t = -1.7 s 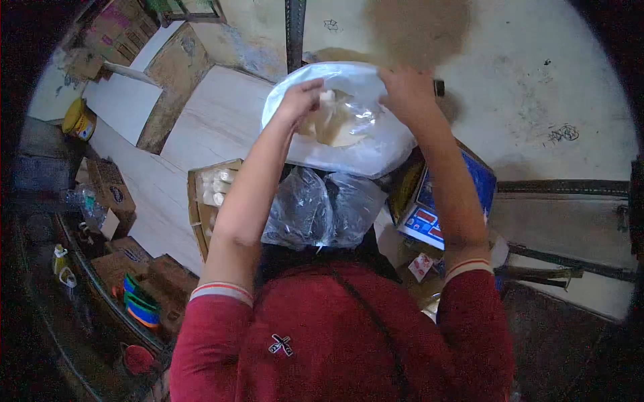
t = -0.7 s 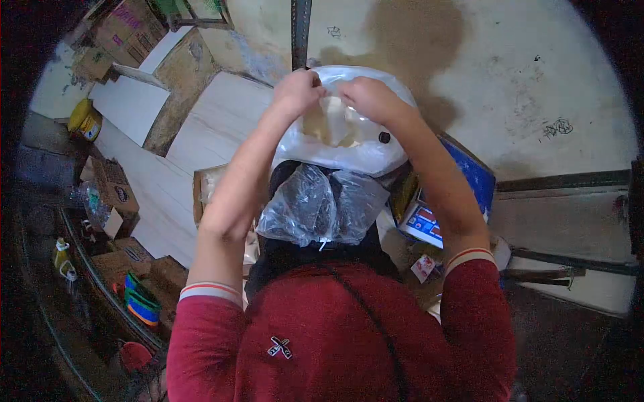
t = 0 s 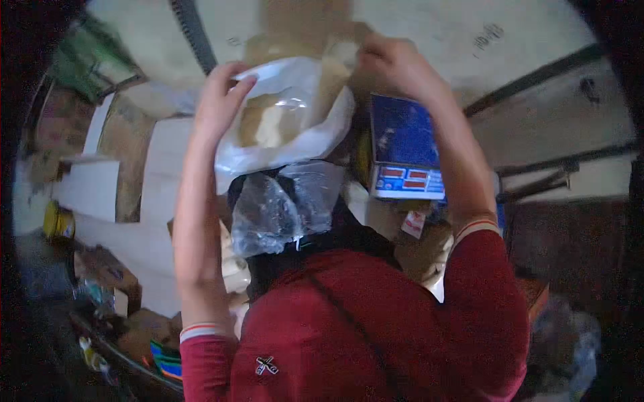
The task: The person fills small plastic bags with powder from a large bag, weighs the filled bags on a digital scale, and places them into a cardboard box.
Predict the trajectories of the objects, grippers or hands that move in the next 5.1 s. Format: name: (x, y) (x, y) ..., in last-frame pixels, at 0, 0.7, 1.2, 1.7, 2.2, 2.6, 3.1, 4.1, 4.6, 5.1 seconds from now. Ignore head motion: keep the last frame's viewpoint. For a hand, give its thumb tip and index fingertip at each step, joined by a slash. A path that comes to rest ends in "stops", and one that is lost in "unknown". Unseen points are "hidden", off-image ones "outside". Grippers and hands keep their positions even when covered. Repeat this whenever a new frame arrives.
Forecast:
small clear plastic powder bag: (330, 80) (427, 127) (421, 133) stops
cut plastic bottle scoop with black cap: (290, 116) (290, 116) (290, 116) (296, 115) (297, 119) (293, 112) (276, 121) (377, 151) (382, 146) (387, 135)
left hand: (252, 79)/(249, 68) (188, 197)/(181, 184) (222, 157)/(218, 141) (246, 142)/(229, 114) (205, 192)/(172, 185) (234, 182)/(207, 173) unknown
right hand: (366, 60)/(367, 58) (427, 121)/(426, 120) (372, 113)/(368, 101) (294, 129)/(280, 112) (312, 121)/(308, 115) (288, 124)/(287, 119) (278, 130)/(285, 114) (371, 150)/(374, 149) (383, 137)/(377, 140) (375, 127)/(379, 125)

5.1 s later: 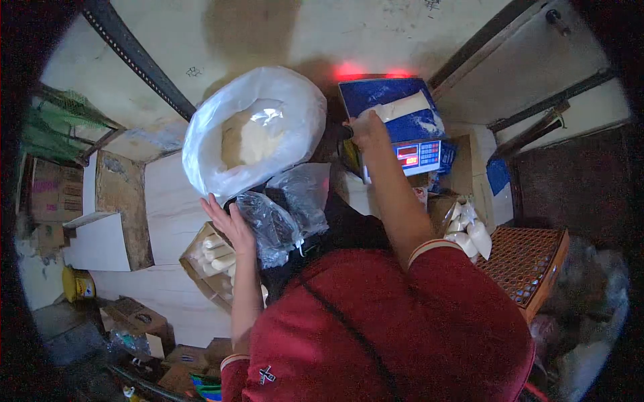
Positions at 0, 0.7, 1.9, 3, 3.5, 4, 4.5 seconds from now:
small clear plastic powder bag: (402, 107) (402, 107) (402, 107) (399, 92) (257, 131) (162, 194) (222, 136)
cut plastic bottle scoop with black cap: (367, 120) (364, 118) (235, 144) (261, 142) stops
right hand: (351, 115)/(355, 113) (343, 126)/(347, 119) (230, 160)/(237, 139) (409, 95)/(405, 94) (266, 102)/(263, 101) (163, 163)/(161, 157) (243, 92)/(246, 85)

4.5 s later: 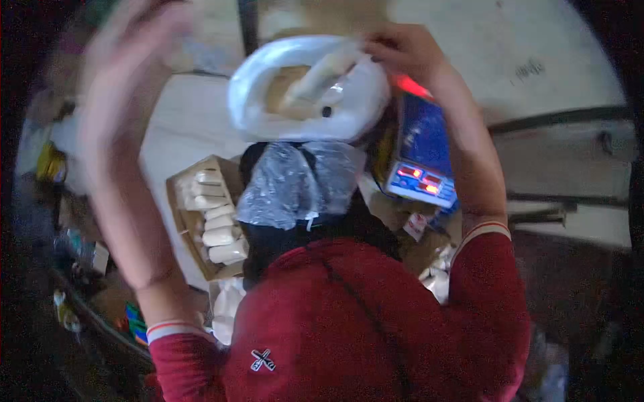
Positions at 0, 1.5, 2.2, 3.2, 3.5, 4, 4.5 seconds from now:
small clear plastic powder bag: (324, 73) (468, 144) (446, 140) (160, 190) (193, 191) (196, 190) (195, 176)
left hand: (171, 16)/outside (110, 150)/(116, 109) (202, 150)/(183, 120) (158, 184)/(155, 175) (197, 190)/(196, 189) (200, 183)/(199, 184) (194, 193)/(189, 189)
right hand: (367, 50)/(367, 46) (416, 92)/(417, 83) (428, 147)/(429, 133) (157, 181)/(150, 177) (214, 146)/(202, 138) (342, 99)/(341, 96) (330, 91)/(334, 86)

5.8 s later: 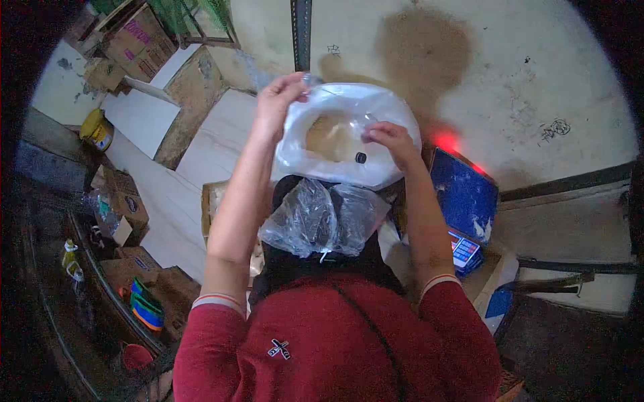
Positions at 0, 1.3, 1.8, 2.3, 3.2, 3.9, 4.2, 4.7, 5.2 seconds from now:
cut plastic bottle scoop with black cap: (347, 147) (347, 147) (347, 147) (347, 147) (341, 150) (363, 129) (327, 140) (333, 133) (352, 119)
small clear plastic powder bag: (337, 100) (350, 133) (339, 127) (331, 127) (317, 139) (257, 138) (258, 137) (285, 128) (323, 131)
left hand: (302, 85)/(303, 76) (346, 129)/(349, 126) (329, 114)/(331, 110) (323, 126)/(323, 119) (303, 144)/(308, 137) (239, 142)/(243, 134) (242, 140)/(247, 132) (273, 138)/(281, 125) (309, 130)/(319, 121)
right hand: (366, 138)/(361, 132) (349, 118)/(353, 124) (345, 123)/(350, 125) (343, 126)/(346, 120) (352, 152)/(354, 147) (355, 144)/(358, 134) (329, 146)/(335, 137) (318, 146)/(330, 138) (363, 133)/(369, 115)

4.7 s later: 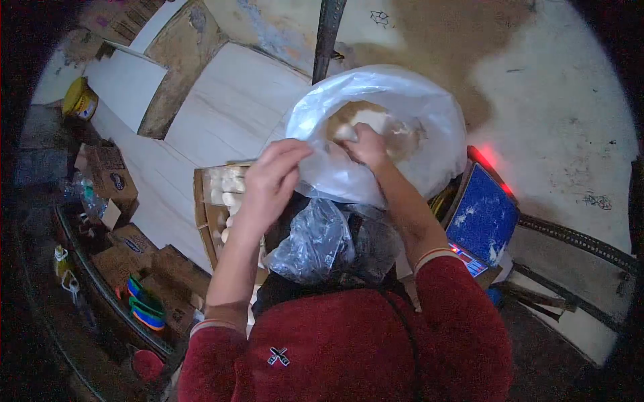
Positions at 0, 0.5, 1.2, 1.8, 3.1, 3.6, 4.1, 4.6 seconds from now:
cut plastic bottle scoop with black cap: (362, 127) (404, 137) (398, 144) (401, 137) (394, 131) (379, 128) (363, 139) (400, 132)
small clear plastic powder bag: (312, 153) (359, 141) (366, 160) (373, 153) (337, 137) (331, 118) (337, 122) (364, 150)
left hand: (292, 167)/(307, 149) (340, 138)/(355, 126) (366, 150)/(379, 121) (368, 138)/(379, 112) (326, 131)/(336, 117) (312, 116)/(325, 95) (322, 115)/(339, 95) (357, 137)/(369, 111)
right hand: (341, 141)/(356, 130) (414, 158)/(424, 132) (411, 160)/(413, 134) (408, 141)/(404, 123) (383, 144)/(386, 140) (372, 135)/(371, 130) (354, 158)/(351, 139) (416, 152)/(418, 124)

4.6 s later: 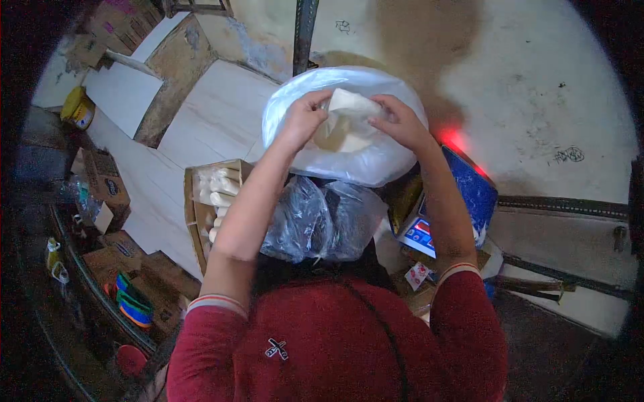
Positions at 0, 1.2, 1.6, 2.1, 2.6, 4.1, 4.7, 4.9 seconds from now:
cut plastic bottle scoop with black cap: (357, 107) (355, 105) (349, 102) (365, 110) (365, 121) stops
small clear plastic powder bag: (329, 126) (338, 131) (335, 125) (329, 125) (321, 131) (481, 162) (489, 208) (468, 204)
left hand: (322, 114)/(332, 93) (331, 124)/(337, 101) (330, 119)/(332, 102) (320, 112)/(322, 110) (318, 112)/(319, 108) (378, 103)/(379, 69) (260, 148)/(256, 121) (262, 153)/(259, 126)
right hand: (372, 121)/(373, 99) (357, 104)/(357, 101) (350, 101)/(350, 98) (376, 111)/(373, 100) (328, 130)/(321, 117) (501, 144)/(501, 139) (495, 204)/(495, 202) (464, 200)/(468, 199)

